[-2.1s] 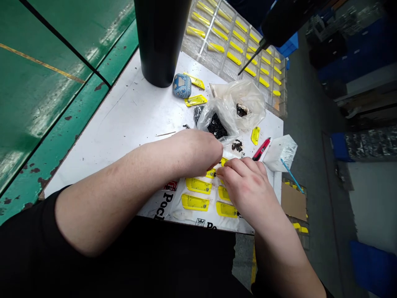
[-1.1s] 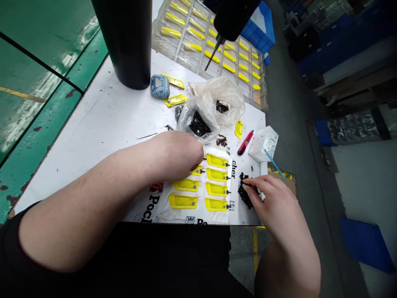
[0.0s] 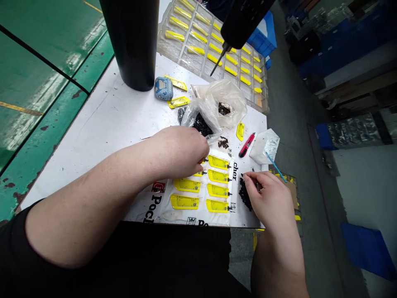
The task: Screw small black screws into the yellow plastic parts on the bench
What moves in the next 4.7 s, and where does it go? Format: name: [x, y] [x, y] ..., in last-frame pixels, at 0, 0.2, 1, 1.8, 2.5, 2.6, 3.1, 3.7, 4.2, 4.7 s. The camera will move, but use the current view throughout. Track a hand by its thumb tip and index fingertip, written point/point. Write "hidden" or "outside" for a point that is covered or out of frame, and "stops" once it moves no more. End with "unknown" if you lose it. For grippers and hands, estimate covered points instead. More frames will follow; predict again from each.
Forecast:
small black screw: [242, 176] [236, 180] [201, 188] stops
left hand: [200, 166]/[192, 164] [199, 166]/[191, 164] [193, 176]/[197, 172] [193, 175]/[196, 172] [190, 176]/[197, 173] [189, 177]/[197, 173] [195, 172]/[196, 175] [196, 171]/[196, 172] [204, 160]/[195, 164] [204, 160]/[195, 163]
right hand: [246, 177]/[244, 178] [241, 180]/[239, 183] [209, 189]/[205, 189] [209, 189]/[205, 189] [208, 191]/[203, 189] [207, 190]/[203, 190] [207, 190]/[203, 191] [258, 185]/[254, 184] [265, 182]/[259, 184] [267, 178]/[264, 183]

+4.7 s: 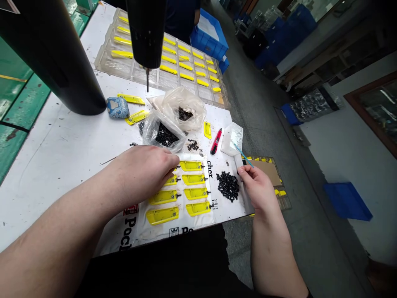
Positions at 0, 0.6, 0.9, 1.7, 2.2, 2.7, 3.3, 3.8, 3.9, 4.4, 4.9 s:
small black screw: [239, 171] [239, 196] [208, 206] [177, 213] [181, 216] [180, 214] stops
left hand: [172, 169]/[162, 175] [170, 171]/[163, 176] [171, 171]/[166, 174] [172, 195]/[179, 184] [182, 198]/[182, 193] [181, 196]/[184, 191] [174, 162]/[167, 162] [172, 148]/[166, 151] [174, 149]/[167, 152] [175, 149]/[168, 153] [190, 149]/[191, 154]
right hand: [238, 168]/[239, 173] [239, 193]/[236, 191] [211, 207]/[211, 205] [184, 213]/[180, 214] [184, 213]/[181, 214] [183, 213]/[180, 214] [202, 158]/[200, 157] [192, 150]/[191, 149] [192, 149]/[190, 149] [193, 149]/[192, 150] [196, 149]/[193, 147]

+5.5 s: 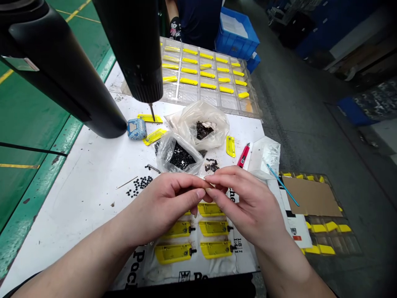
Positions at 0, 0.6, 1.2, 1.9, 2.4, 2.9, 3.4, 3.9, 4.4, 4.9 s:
small dark metal clip: [205, 184] [202, 182] [203, 180] [206, 184] [202, 185] [195, 188] [187, 193] stops
left hand: [209, 191]/[218, 192] [186, 163]/[188, 165] [187, 163]/[190, 167] [205, 187]/[206, 191] [205, 182]/[198, 193] [188, 189]/[187, 187] [168, 195]/[167, 202] [167, 197]/[168, 205] [163, 200]/[167, 205] [164, 198]/[168, 204]
right hand: [213, 188]/[207, 179] [208, 182]/[204, 182] [207, 179]/[206, 182] [211, 186]/[207, 186] [210, 190]/[206, 185] [203, 191]/[198, 188] [194, 193]/[191, 195] stops

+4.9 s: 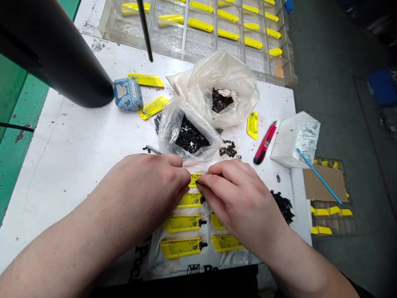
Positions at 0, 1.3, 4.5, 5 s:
right hand: [205, 184]/[201, 185] [204, 184]/[201, 185] [211, 190]/[203, 187] [234, 157]/[233, 155]

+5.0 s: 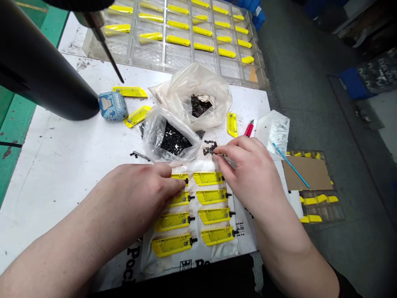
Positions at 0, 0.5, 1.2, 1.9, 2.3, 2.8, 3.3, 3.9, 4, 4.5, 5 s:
small dark metal clip: hidden hidden hidden hidden [210, 154] [209, 180] [198, 181] [203, 199] [203, 205] [185, 200] [185, 200]
right hand: [216, 156]/[215, 153] [206, 155]/[207, 153] [213, 152]/[212, 153] [209, 157]/[210, 156] [213, 156]/[212, 158] [218, 186]/[214, 186] [212, 201]/[201, 187] [216, 208]/[207, 206] [212, 209]/[204, 207] [191, 201]/[187, 202] [191, 200]/[187, 201]

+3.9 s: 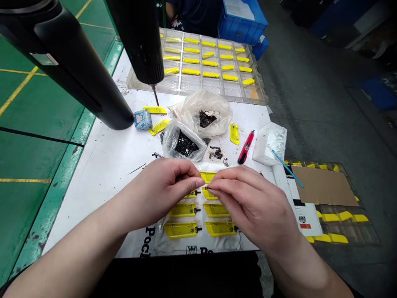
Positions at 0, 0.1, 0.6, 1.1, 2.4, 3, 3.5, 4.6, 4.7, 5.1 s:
small dark metal clip: [207, 187] [207, 194] [193, 193] [193, 193] [196, 193] [195, 193] [195, 193] [195, 193] [195, 193] hidden
small dark metal clip: hidden hidden hidden hidden hidden hidden hidden [212, 156] [211, 160] [193, 206]
left hand: [205, 183]/[196, 190] [195, 184]/[190, 187] [192, 204]/[184, 198] [192, 202]/[184, 199] [193, 202]/[190, 198] [192, 203]/[188, 198] [193, 204]/[189, 198] [191, 206]/[185, 202] [190, 204]/[186, 201] [189, 213]/[194, 207]
right hand: [216, 191]/[209, 189] [213, 195]/[207, 193] [198, 192]/[195, 194] [198, 191]/[194, 194] [201, 191]/[199, 192] [204, 198]/[196, 193] [203, 207]/[194, 196] [217, 159]/[217, 162] [215, 164]/[214, 167] [201, 212]/[194, 209]

